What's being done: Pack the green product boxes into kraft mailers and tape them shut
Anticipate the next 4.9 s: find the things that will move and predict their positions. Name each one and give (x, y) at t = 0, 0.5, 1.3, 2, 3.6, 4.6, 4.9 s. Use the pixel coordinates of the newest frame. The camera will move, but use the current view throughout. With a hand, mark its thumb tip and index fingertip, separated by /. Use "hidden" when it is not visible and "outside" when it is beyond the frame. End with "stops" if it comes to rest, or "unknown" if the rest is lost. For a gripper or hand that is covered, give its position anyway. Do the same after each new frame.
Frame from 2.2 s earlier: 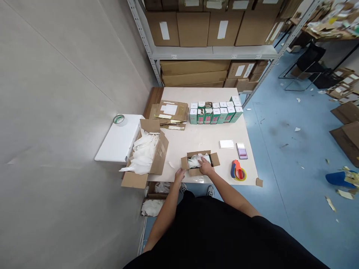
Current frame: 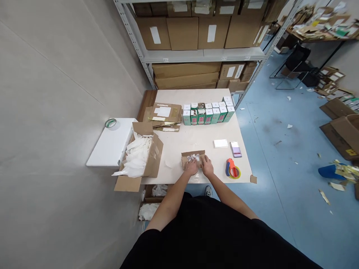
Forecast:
orange and blue tape dispenser: (232, 170) (232, 170) (234, 167) (232, 165) (206, 161) stops
left hand: (198, 165)/(198, 160) (191, 157)/(192, 151) (194, 166)/(194, 160) (199, 164)/(200, 159) unknown
right hand: (202, 164)/(201, 157) (201, 166)/(198, 159) (229, 162)/(229, 156) (227, 166)/(228, 164) (205, 168)/(205, 164) (206, 162)/(207, 162) (207, 160)/(208, 159)

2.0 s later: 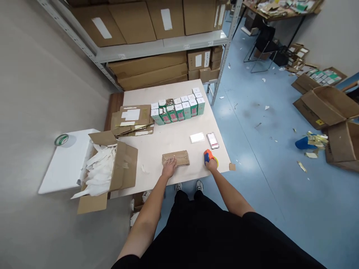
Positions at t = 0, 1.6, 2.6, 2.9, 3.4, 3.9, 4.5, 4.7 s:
orange and blue tape dispenser: (210, 158) (177, 162) (177, 163) (178, 162) (171, 160) (172, 160) (172, 160) (176, 158)
right hand: (205, 161)/(206, 159) (178, 169)/(178, 165) (176, 163)/(179, 163) (178, 161)/(181, 159) (171, 161)/(177, 158) (172, 160)/(177, 158) (170, 160)/(178, 157) (174, 160)/(182, 155)

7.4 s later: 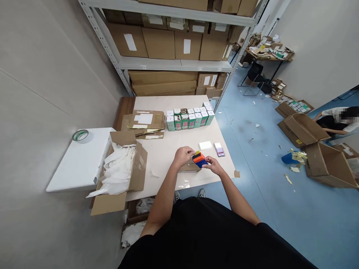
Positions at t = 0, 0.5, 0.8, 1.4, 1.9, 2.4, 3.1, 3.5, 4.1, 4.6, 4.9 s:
small kraft mailer box: (189, 166) (189, 166) (189, 166) (189, 166) (189, 163) (189, 163) (191, 162) (187, 162) (181, 162) (182, 161) (179, 161)
orange and blue tape dispenser: (200, 159) (209, 159) (211, 163) (213, 165) (213, 164) (212, 164) (210, 161) (192, 157) (182, 160) (204, 159) (198, 160)
left hand: (194, 152)/(195, 154) (204, 151)/(205, 154) (202, 150)/(203, 153) (190, 160)/(190, 161) (192, 161)/(191, 162) (192, 163)/(184, 159) (200, 168)/(201, 153) unknown
right hand: (202, 167)/(204, 163) (211, 166)/(212, 163) (214, 168)/(214, 165) (214, 163)/(217, 166) (213, 163)/(217, 165) (212, 163)/(216, 164) (210, 159)/(215, 161) (190, 156)/(197, 154) (181, 159)/(188, 156) (202, 158)/(210, 157) (197, 159)/(204, 159)

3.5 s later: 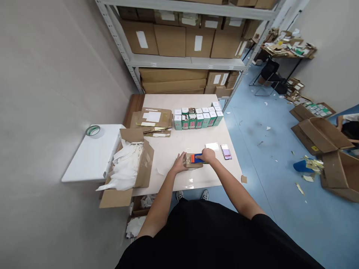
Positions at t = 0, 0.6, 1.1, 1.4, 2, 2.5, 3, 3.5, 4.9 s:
small kraft mailer box: (192, 163) (186, 163) (187, 162) (184, 161) (175, 161) (187, 163) (202, 163) (201, 163) (188, 159)
orange and blue tape dispenser: (197, 158) (189, 160) (211, 162) (204, 162) (179, 159) (188, 160) (207, 162) (227, 166) (196, 156)
right hand: (196, 157)/(203, 155) (186, 160)/(193, 157) (208, 160)/(216, 159) (203, 161)/(210, 161) (175, 158)/(183, 157) (185, 159)/(191, 156) (206, 161)/(212, 158) (228, 164)/(234, 164) (194, 156)/(202, 154)

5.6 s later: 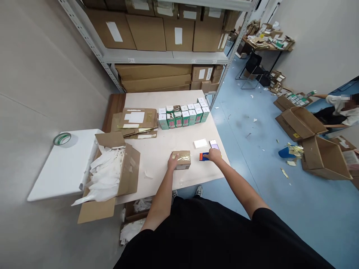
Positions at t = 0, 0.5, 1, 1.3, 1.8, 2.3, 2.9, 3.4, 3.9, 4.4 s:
small kraft mailer box: (181, 160) (179, 160) (180, 160) (180, 160) (180, 151) stops
orange and blue tape dispenser: (193, 159) (198, 161) (209, 162) stops
stack of white label sheets: (200, 143) (200, 143) (200, 143) (200, 143) (200, 143) (200, 143) (199, 142) (199, 140) (193, 141) (192, 146)

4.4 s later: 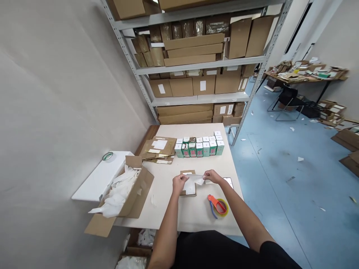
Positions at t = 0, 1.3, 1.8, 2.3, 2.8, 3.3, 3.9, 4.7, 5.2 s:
stack of white label sheets: (196, 180) (213, 178) stops
single white label: (190, 183) (181, 171) (194, 175) (188, 170) (189, 169) (189, 170) (192, 181) (195, 178) (190, 180)
left hand: (189, 177)/(188, 178) (175, 175)/(172, 176) (196, 183)/(192, 179) (187, 176)/(186, 177) (188, 176)/(187, 177) (188, 176)/(187, 177) (197, 181)/(197, 178) (198, 181)/(196, 174) (189, 181)/(190, 182)
right hand: (203, 178)/(204, 179) (213, 174)/(211, 172) (199, 178)/(199, 178) (199, 181)/(198, 181) (198, 179)/(198, 180) (198, 179)/(198, 180) (197, 179)/(196, 181) (200, 178)/(200, 180) (195, 182)/(197, 183)

